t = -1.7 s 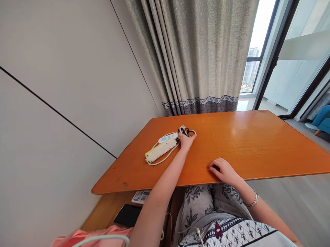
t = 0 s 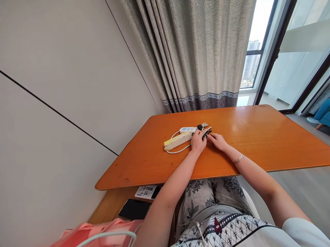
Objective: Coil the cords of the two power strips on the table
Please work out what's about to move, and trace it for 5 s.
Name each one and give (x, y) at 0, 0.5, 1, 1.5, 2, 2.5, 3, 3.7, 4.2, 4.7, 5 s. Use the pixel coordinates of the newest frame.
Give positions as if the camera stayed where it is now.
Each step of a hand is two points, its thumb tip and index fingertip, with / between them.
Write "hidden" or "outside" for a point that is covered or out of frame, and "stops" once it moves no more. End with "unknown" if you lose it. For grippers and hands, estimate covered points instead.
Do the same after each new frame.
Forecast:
yellowish power strip with black cord: (178, 141) (178, 141) (178, 142) (178, 142) (178, 142) (178, 141) (180, 139) (194, 137) (205, 136) (218, 137) (212, 136)
white and blue power strip with white cord: (188, 130) (188, 130) (188, 130) (187, 130) (187, 131) (187, 132) (190, 129) (184, 125) (183, 128) (178, 130) (180, 130)
left hand: (203, 138)/(206, 129) (203, 136)/(203, 129) (203, 138)/(207, 128) (203, 136)/(209, 130) (203, 138)/(205, 133) (201, 135)/(205, 135) (207, 136)/(207, 131) (186, 125)/(188, 127) (173, 123)/(179, 127) (161, 129)/(157, 129) (194, 129)/(196, 127)
right hand: (207, 135)/(208, 141) (206, 138)/(204, 138) (209, 136)/(209, 138) (204, 142)/(207, 140) (208, 138)/(209, 139) (212, 129)/(211, 133) (213, 130)/(211, 125) (229, 120)/(230, 117) (249, 119)/(249, 117) (265, 117)/(262, 121) (242, 113)/(241, 117)

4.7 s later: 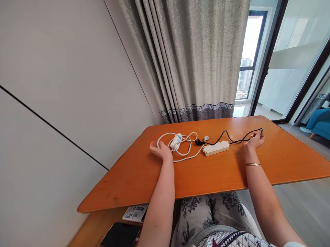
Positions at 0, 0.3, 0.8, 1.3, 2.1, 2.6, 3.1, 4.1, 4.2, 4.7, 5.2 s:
yellowish power strip with black cord: (216, 148) (211, 148) (204, 152) (198, 166) (200, 178) (201, 169) (209, 177) (213, 210) (209, 202) (199, 173) (204, 184)
left hand: (159, 141)/(155, 141) (192, 141)/(194, 139) (226, 150)/(225, 156) (184, 124)/(186, 137) (190, 142)/(191, 148) (197, 147)/(198, 147) (212, 156)/(215, 157) (193, 144)/(194, 160) (186, 144)/(187, 160) (180, 145)/(184, 153) unknown
right hand: (262, 128)/(259, 132) (239, 125)/(238, 128) (235, 122)/(235, 122) (257, 121)/(260, 121) (234, 147)/(227, 137) (220, 165)/(217, 155) (210, 171)/(210, 159) (218, 144)/(210, 144) (216, 153)/(209, 149) (219, 174)/(212, 166) (209, 168)/(203, 166)

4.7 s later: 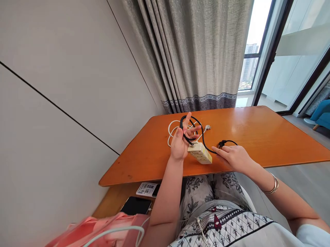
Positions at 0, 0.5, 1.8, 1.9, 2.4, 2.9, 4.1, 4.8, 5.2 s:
yellowish power strip with black cord: (200, 153) (204, 159) (209, 170) (208, 165) (203, 155) (207, 160) (218, 175) (231, 160) (216, 135)
right hand: (217, 155)/(212, 149) (208, 146)/(203, 145) (209, 146)/(205, 140) (210, 156)/(206, 145) (219, 163)/(214, 155) (209, 164)/(208, 158) (215, 132)/(209, 132) (213, 157)/(209, 146) (214, 136)/(210, 133)

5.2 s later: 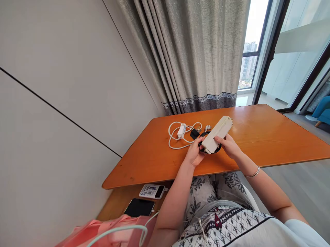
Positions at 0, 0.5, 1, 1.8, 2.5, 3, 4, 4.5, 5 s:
yellowish power strip with black cord: (217, 134) (219, 136) (222, 135) (218, 138) (223, 128) (244, 114) stops
left hand: (205, 135)/(202, 141) (209, 136)/(206, 142) (201, 134)/(202, 136) (209, 138)/(209, 141) (207, 138)/(206, 136) (215, 151)/(215, 148) (216, 155)/(218, 151) (217, 155)/(219, 151) (193, 134)/(192, 128)
right hand: (214, 136)/(211, 132) (215, 137)/(216, 133) (219, 134)/(220, 132) (218, 137)/(215, 136) (224, 127)/(225, 128) (243, 113)/(245, 114) (244, 115)/(247, 119) (247, 119)/(249, 119) unknown

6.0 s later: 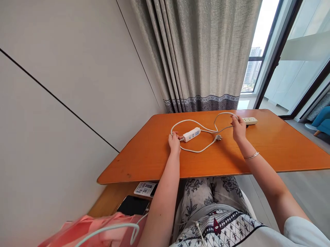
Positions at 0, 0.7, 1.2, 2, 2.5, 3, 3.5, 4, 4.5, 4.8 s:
white and blue power strip with white cord: (191, 134) (200, 145) (202, 152) (200, 149) (203, 155) (207, 162) (212, 172) (207, 164) (204, 157) (205, 157)
left hand: (173, 130)/(176, 133) (192, 125)/(193, 134) (184, 125)/(187, 126) (186, 127)/(189, 122) (209, 141)/(215, 130) (222, 151)/(216, 154) (199, 135)/(195, 148) (172, 128)/(174, 140) (181, 128)/(182, 141) (190, 131)/(191, 145)
right hand: (232, 115)/(229, 118) (247, 131)/(252, 119) (218, 153)/(211, 146) (217, 156)/(215, 144) (214, 163)/(212, 165) (224, 144)/(219, 136) (221, 138)/(219, 141) (236, 134)/(231, 137) (225, 146)/(220, 141) (219, 154)/(219, 156)

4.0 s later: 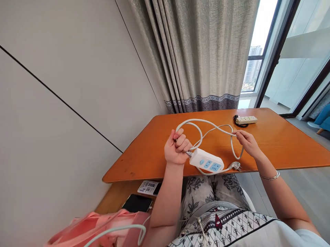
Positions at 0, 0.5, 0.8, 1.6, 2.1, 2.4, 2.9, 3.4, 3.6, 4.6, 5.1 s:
white and blue power strip with white cord: (207, 161) (203, 155) (205, 155) (205, 162) (203, 161) (202, 161) (195, 160) (206, 164) (207, 167) stops
left hand: (172, 127)/(174, 139) (180, 127)/(181, 140) (189, 129)/(191, 144) (206, 140)/(204, 149) (186, 132)/(184, 145) (185, 133)/(184, 147) (167, 131)/(168, 142) (188, 132)/(187, 141) (191, 133)/(189, 144) (192, 133)/(191, 141) (191, 132)/(193, 142)
right hand: (235, 133)/(230, 135) (225, 144)/(219, 140) (218, 152)/(219, 154) (216, 142)/(214, 140) (229, 140)/(228, 142) (241, 128)/(238, 125) (258, 113)/(259, 114) (211, 127)/(212, 125) (203, 135)/(204, 131) (208, 139)/(204, 140) (212, 131)/(206, 139)

